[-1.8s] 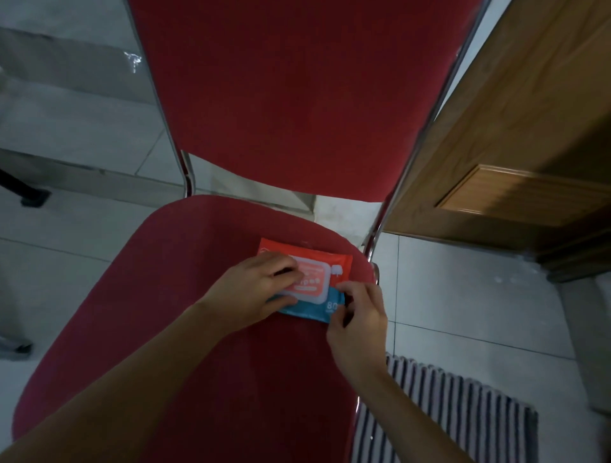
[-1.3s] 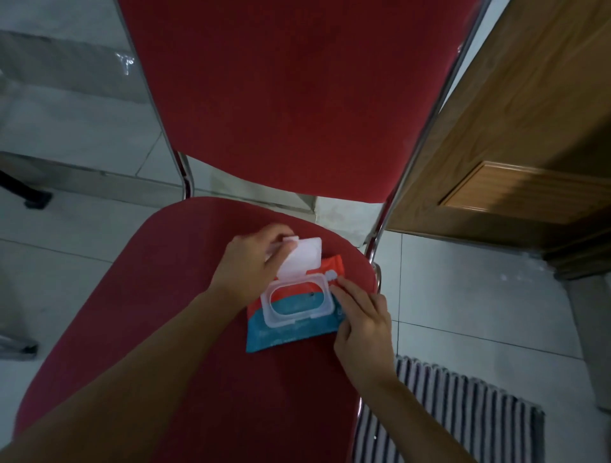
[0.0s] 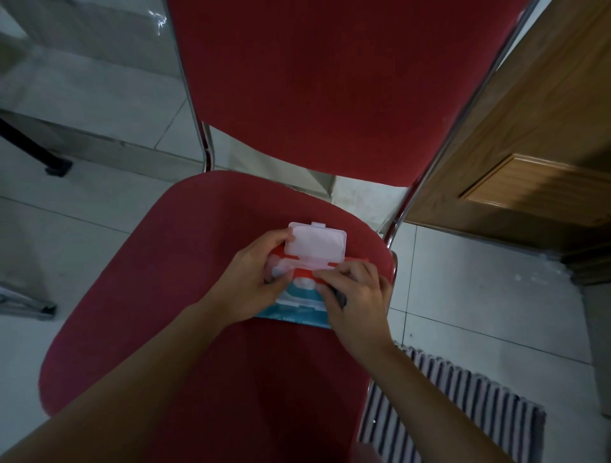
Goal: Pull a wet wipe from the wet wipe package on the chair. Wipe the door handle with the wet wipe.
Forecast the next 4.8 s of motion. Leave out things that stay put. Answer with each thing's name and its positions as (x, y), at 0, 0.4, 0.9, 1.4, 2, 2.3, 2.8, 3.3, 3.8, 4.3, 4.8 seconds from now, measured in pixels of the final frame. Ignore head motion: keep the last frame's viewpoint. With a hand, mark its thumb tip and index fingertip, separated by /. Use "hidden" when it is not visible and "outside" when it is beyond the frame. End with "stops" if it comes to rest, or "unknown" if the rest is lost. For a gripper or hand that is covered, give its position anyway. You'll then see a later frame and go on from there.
red and teal wet wipe package: (304, 291) (299, 294) (311, 298) (312, 301) (318, 288) (318, 288) (318, 288) hidden hidden hidden hidden
white wet wipe: (304, 283) (300, 283) (310, 272) (310, 263) (384, 221) hidden hidden hidden hidden hidden hidden
left hand: (291, 270)/(295, 238) (286, 275)/(302, 267) (292, 279)/(304, 264) (301, 288)/(305, 267) (383, 224)/(374, 210) unknown
right hand: (318, 281)/(313, 272) (307, 286)/(312, 288) (320, 258)/(313, 264) (322, 251)/(314, 258) (387, 262)/(375, 199) unknown

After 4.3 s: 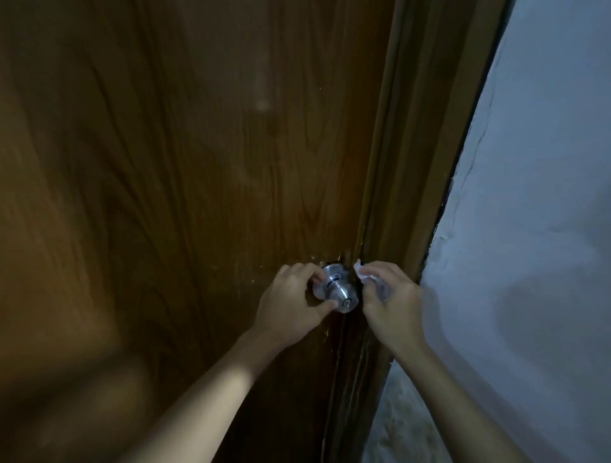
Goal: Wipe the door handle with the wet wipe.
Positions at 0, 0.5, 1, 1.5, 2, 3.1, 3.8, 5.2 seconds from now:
white wet wipe: (369, 279) (344, 280) (357, 282) (353, 284) (354, 287) (350, 317) (352, 286) (348, 283)
left hand: (337, 299)/(329, 274) (342, 296)/(340, 269) (343, 299)/(338, 271) (343, 299)/(337, 270) (344, 299)/(335, 270) (349, 303)/(339, 273) (346, 304)/(338, 272) (343, 308)/(350, 285)
right hand: (368, 281)/(358, 269) (345, 296)/(343, 271) (352, 301)/(354, 278) (348, 311)/(346, 280) (346, 302)/(345, 272) (354, 303)/(349, 290) (351, 301)/(354, 278) (356, 321)/(353, 278)

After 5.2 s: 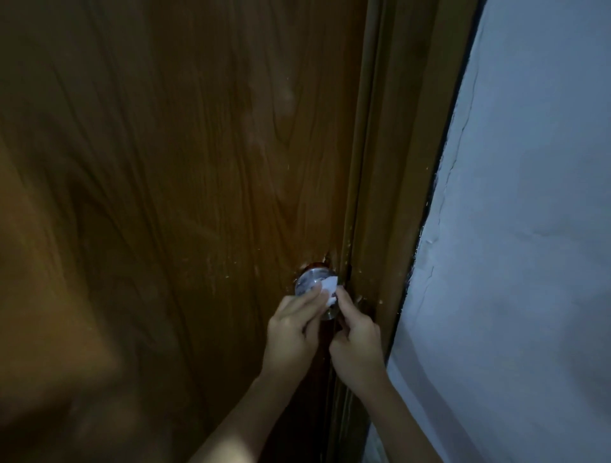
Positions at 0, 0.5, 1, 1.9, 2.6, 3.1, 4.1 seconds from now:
white wet wipe: (327, 287) (321, 289) (327, 321) (324, 334) (320, 318) (320, 324) (303, 311)
left hand: (320, 313)/(329, 289) (323, 308)/(318, 285) (319, 318)/(329, 307) (326, 331)/(339, 329) (287, 342)/(296, 340) (296, 343)/(304, 340) (301, 309)/(305, 284)
right hand: (334, 328)/(335, 282) (340, 331)/(337, 285) (342, 327)/(339, 285) (327, 333)/(317, 323) (330, 311)/(325, 308) (333, 312)/(328, 313) (307, 315)/(306, 285)

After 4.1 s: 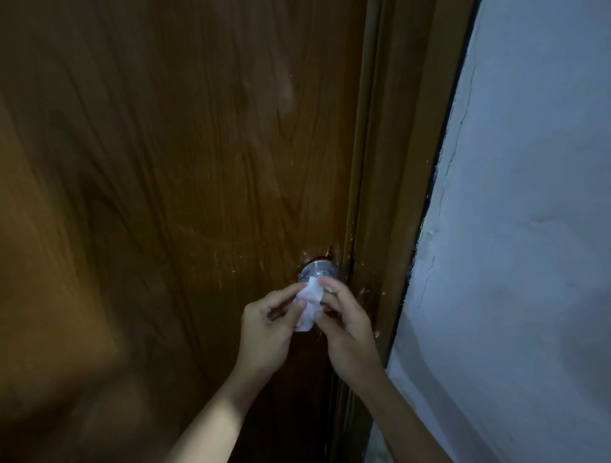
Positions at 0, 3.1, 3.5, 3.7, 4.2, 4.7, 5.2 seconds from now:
white wet wipe: (308, 303) hidden hidden hidden (307, 250) (330, 265) (330, 271)
right hand: (312, 306)/(311, 277) (332, 304)/(338, 270) (332, 303)/(336, 270) (330, 303)/(336, 270) (339, 290)/(340, 267) (343, 268)/(340, 257) (320, 283)/(328, 261)

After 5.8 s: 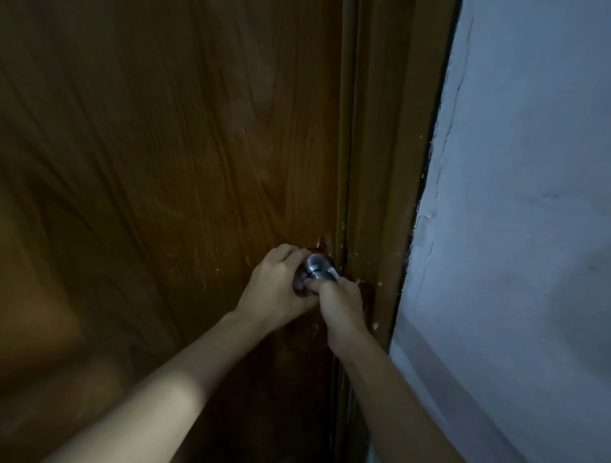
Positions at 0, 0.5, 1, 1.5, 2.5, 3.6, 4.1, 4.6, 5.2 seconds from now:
white wet wipe: (333, 274) (319, 261) (332, 271) (301, 290) (322, 294) (316, 276) (323, 274) (315, 295) (312, 284)
left hand: (320, 288)/(315, 246) (316, 283)/(312, 244) (312, 298)/(312, 247) (305, 315)/(311, 247) (301, 279)/(312, 278) (270, 287)/(282, 261) (323, 296)/(322, 273) (324, 294)/(321, 259) (284, 293)/(294, 271)
right hand: (304, 283)/(314, 267) (307, 280)/(318, 249) (299, 284)/(321, 260) (296, 295)/(294, 290) (347, 284)/(328, 273) (354, 257)/(349, 235) (347, 256)/(334, 246) (320, 284)/(326, 262) (295, 285)/(324, 272)

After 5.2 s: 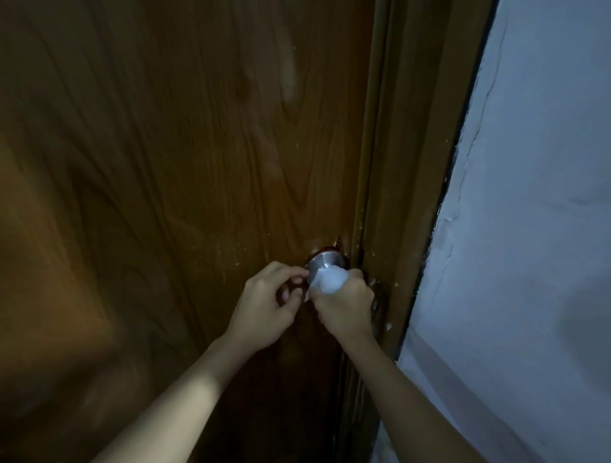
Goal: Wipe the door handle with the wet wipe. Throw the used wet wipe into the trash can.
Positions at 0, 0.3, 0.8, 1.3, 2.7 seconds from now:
white wet wipe: (327, 282) (327, 285) (326, 309) (334, 298) outside
left hand: (302, 289)/(311, 268) (303, 290)/(314, 275) (307, 299)/(320, 286) (276, 320)/(289, 307) unknown
right hand: (311, 282)/(339, 271) (315, 292)/(344, 259) (326, 300)/(321, 302) (331, 289)/(327, 292) outside

